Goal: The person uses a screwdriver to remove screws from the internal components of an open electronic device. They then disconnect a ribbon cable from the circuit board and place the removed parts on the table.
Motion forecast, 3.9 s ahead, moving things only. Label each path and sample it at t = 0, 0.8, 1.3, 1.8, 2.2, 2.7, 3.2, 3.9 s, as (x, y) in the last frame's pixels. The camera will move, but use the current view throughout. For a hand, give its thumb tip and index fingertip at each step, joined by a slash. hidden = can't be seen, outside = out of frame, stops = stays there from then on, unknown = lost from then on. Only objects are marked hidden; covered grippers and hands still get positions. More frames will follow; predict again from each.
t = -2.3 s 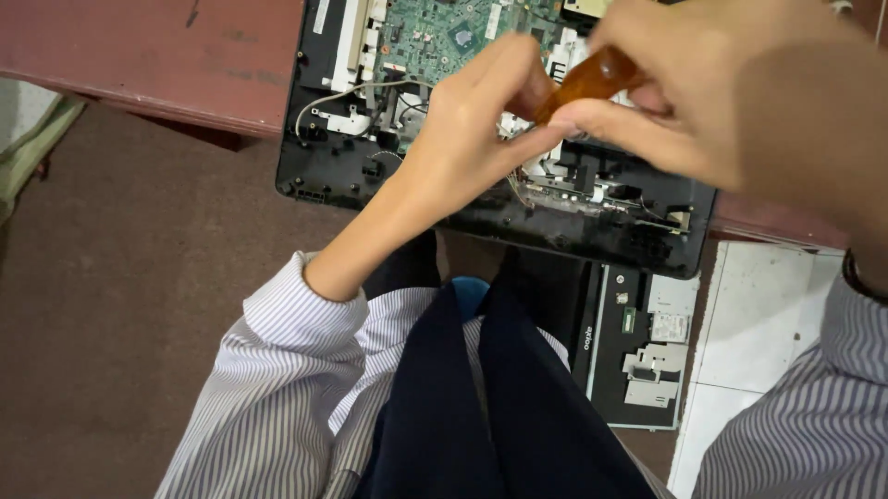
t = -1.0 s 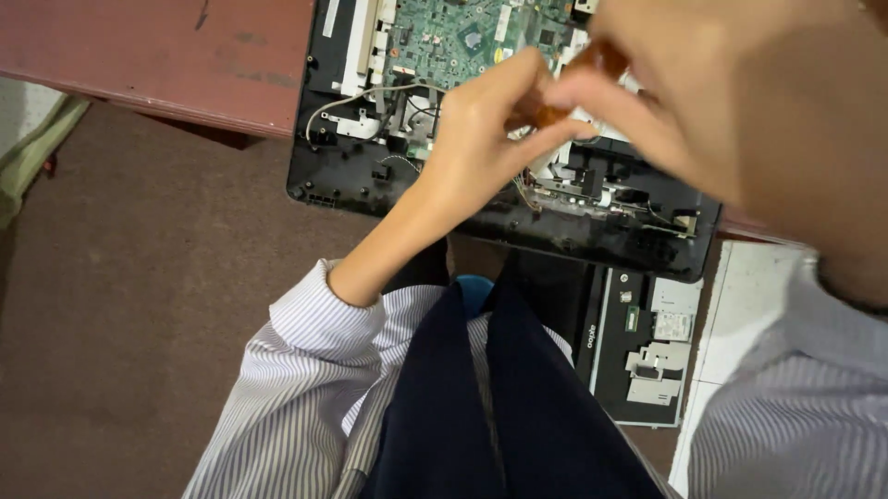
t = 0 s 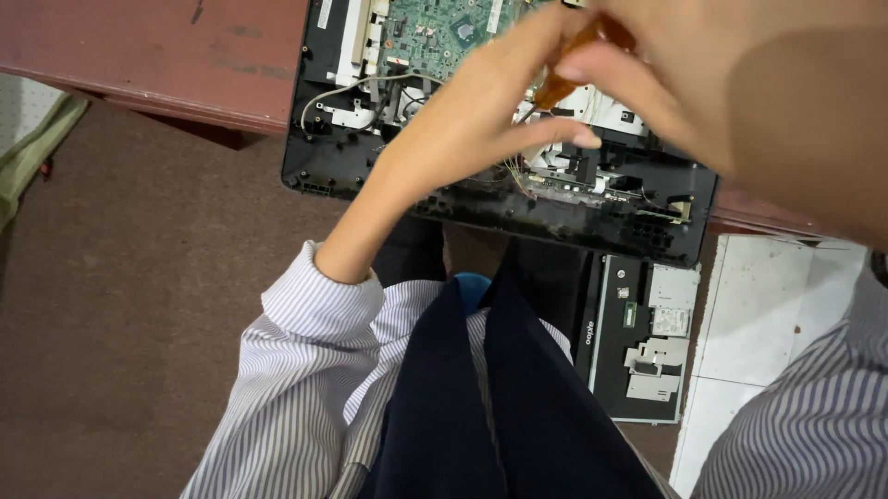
long screwdriver with amber handle: (561, 83) (581, 77) (555, 77) (568, 66) (578, 86) (600, 79) (717, 84) (697, 63)
left hand: (599, 132)/(592, 29) (568, 98)/(596, 44) (586, 121)/(589, 22) (576, 107)/(550, 77) (583, 132)/(581, 31) (495, 105)/(491, 88) (468, 172)/(475, 116) (312, 71)/(329, 71)
right hand: (578, 55)/(638, 77) (568, 98)/(610, 42) (598, 62)/(585, 48) (530, 94)/(633, 97) (565, 98)/(572, 58) (609, 43)/(624, 31) (860, 42)/(805, 16) (811, 34)/(771, 4)

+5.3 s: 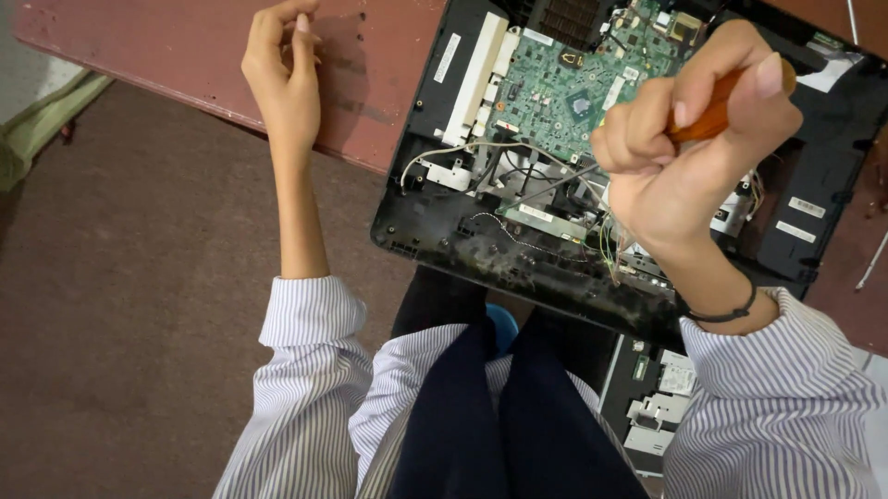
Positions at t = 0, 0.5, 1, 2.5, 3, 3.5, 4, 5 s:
long screwdriver with amber handle: (645, 139) (649, 165) (648, 167) (588, 200) (601, 193) (586, 194) (573, 196) (588, 216)
left hand: (297, 19)/(316, 5) (299, 20)/(319, 11) (301, 20)/(319, 13) (395, 148)/(436, 120) (597, 218)/(598, 181) (587, 218)/(609, 183) (594, 200)/(551, 187) (585, 228)/(583, 214)
right hand: (774, 93)/(682, 136) (736, 134)/(665, 152) (732, 133)/(660, 154) (566, 220)/(536, 186) (602, 228)/(599, 130) (649, 189)/(613, 196) (596, 192)/(618, 184) (655, 263)/(707, 263)

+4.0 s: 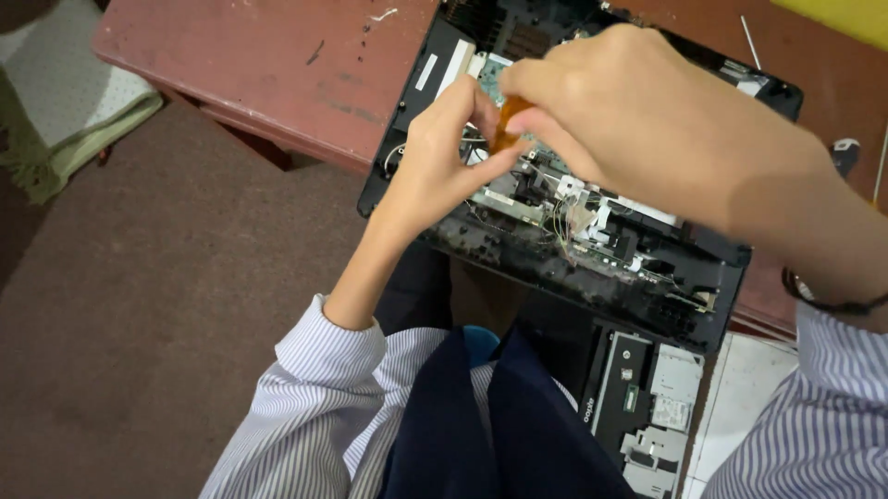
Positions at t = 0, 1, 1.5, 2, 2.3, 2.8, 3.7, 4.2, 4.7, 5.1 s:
long screwdriver with amber handle: (506, 133) (511, 135) (509, 162) (505, 145) (504, 153) (505, 161) (496, 128) (488, 128) (505, 146) (521, 144)
left hand: (525, 142)/(491, 129) (516, 158)/(522, 160) (543, 179)/(502, 169) (507, 163)/(501, 157) (528, 202)/(522, 127) (513, 180)/(516, 173) (510, 167)/(496, 127) (525, 169)/(500, 133) (509, 136)/(515, 136) (510, 154)/(517, 131)
right hand: (519, 122)/(537, 119) (531, 120)/(585, 147) (545, 140)/(550, 200) (489, 119)/(536, 76) (588, 139)/(535, 139) (537, 177)/(505, 139) (482, 153)/(541, 111) (474, 148)/(541, 114) (465, 161)/(537, 116) (500, 156)/(503, 95)

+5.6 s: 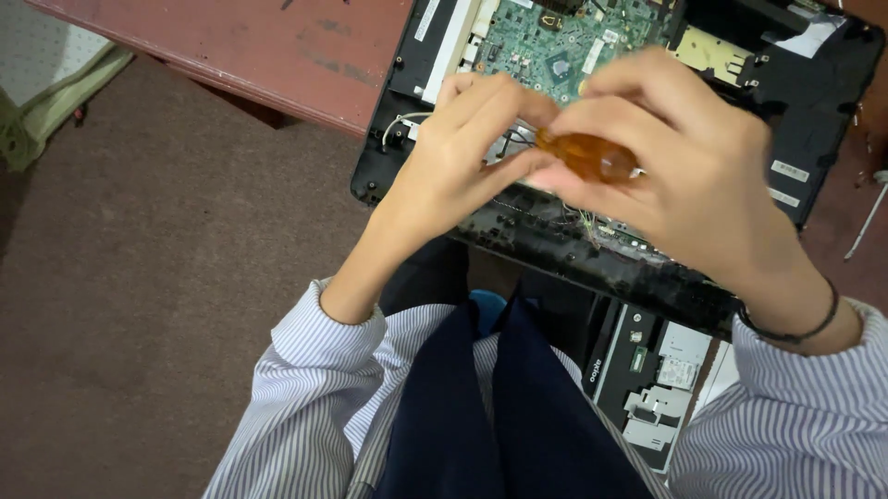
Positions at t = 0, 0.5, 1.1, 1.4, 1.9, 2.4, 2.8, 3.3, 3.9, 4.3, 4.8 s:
long screwdriver with amber handle: (561, 147) (681, 190) (622, 199) (634, 201) (650, 210) (658, 222) (663, 221) (645, 219) (712, 199) outside outside
narrow green and silver circuit board: (527, 190) (527, 190) (509, 169) (524, 164) (536, 177) (536, 176) (528, 177) (514, 184) (642, 165) (875, 160) (876, 477)
left hand: (563, 160)/(550, 123) (447, 149)/(448, 146) (452, 155)/(454, 155) (462, 160)/(462, 158) (482, 170)/(493, 188) (500, 180)/(501, 175) (493, 169)/(494, 159) (477, 169)/(473, 171) (329, 5)/(333, 2) outside outside
right hand: (536, 170)/(559, 123) (598, 189)/(595, 173) (527, 192)/(536, 176) (546, 195)/(550, 174) (553, 207)/(557, 183) (555, 207)/(557, 183) (555, 213)/(555, 184) (541, 220)/(543, 194) (642, 198)/(653, 163) (794, 212)/(857, 177) (801, 451)/(835, 466)

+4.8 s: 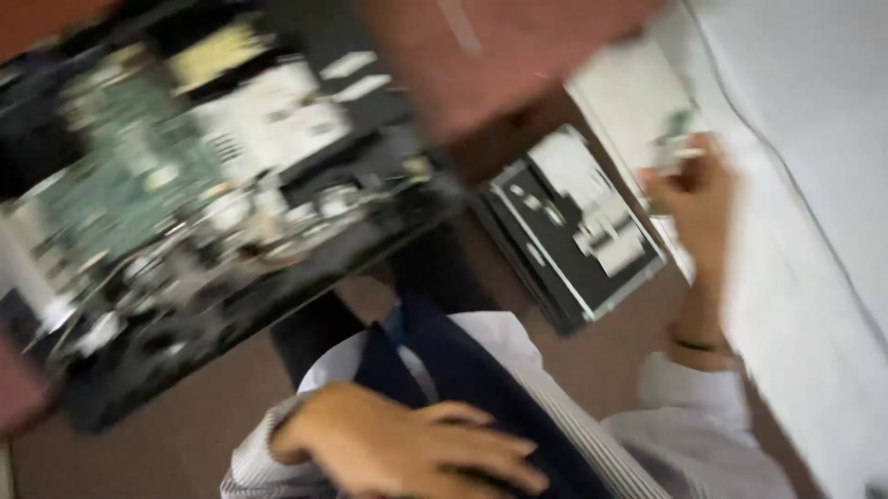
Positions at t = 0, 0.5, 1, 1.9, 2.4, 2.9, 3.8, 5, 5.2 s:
long screwdriver with amber handle: (683, 187) (547, 322) (529, 269) (455, 50) (380, 39) stops
narrow green and silver circuit board: (674, 141) (557, 272) (569, 241) (560, 235) stops
left hand: outside (570, 410)/(606, 421) (523, 381)/(594, 379) (332, 456)/(351, 408) (123, 297)/(118, 286) (174, 228)/(160, 152) (178, 215)/(182, 165) (73, 128)/(52, 123) (110, 221)/(113, 181)
right hand: (632, 175)/(658, 159) (546, 269)/(551, 277) (566, 248)/(580, 252) (399, 15)/outside (305, 92)/(276, 70) (251, 209)/(190, 227) (291, 160)/(269, 125) (287, 85)/(250, 64) (460, 126)/(437, 100)

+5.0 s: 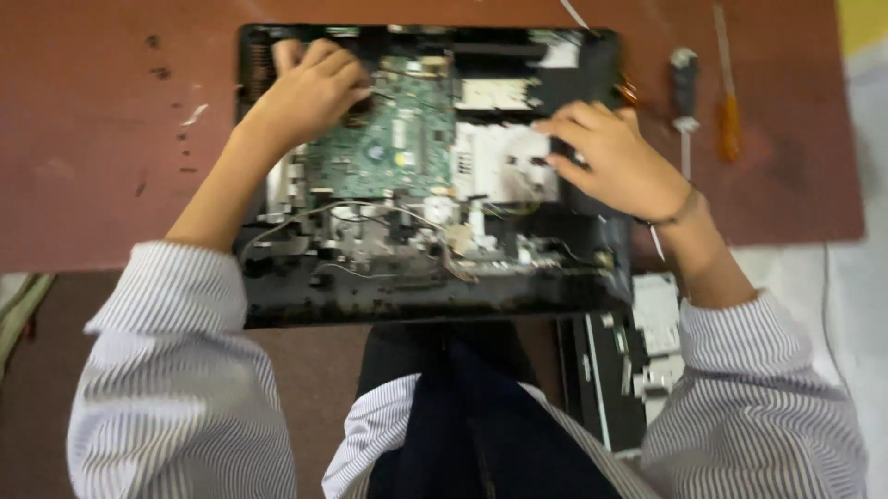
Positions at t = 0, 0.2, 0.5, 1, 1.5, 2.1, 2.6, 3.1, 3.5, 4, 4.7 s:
narrow green and silver circuit board: (626, 374) (626, 374) (626, 374) (626, 374) (631, 369) (596, 302) (303, 287) (301, 249) (298, 279) (339, 257) (380, 233)
taped bundle of thin coloured wires: (457, 244) (457, 244) (457, 244) (457, 244) (457, 244) (457, 244) (457, 244) (452, 227) (445, 229) (442, 226) (441, 223)
left hand: (367, 95)/(356, 84) (382, 188)/(400, 160) (483, 492)/outside outside (554, 479)/(578, 480) (519, 392)/(524, 361) (370, 310)/(374, 296) (368, 285)/(374, 272) (373, 289)/(375, 274) (358, 258)/(372, 241) (412, 249)/(416, 221)
right hand: (556, 161)/(538, 131) (682, 271)/(672, 239) (634, 406)/(630, 395) (597, 403)/(605, 398) (613, 383)/(615, 393) (610, 303)/(620, 292) (478, 260)/(466, 270) (458, 256)/(461, 258) (452, 252)/(453, 255) (464, 237)/(449, 241) (442, 213)/(448, 218)

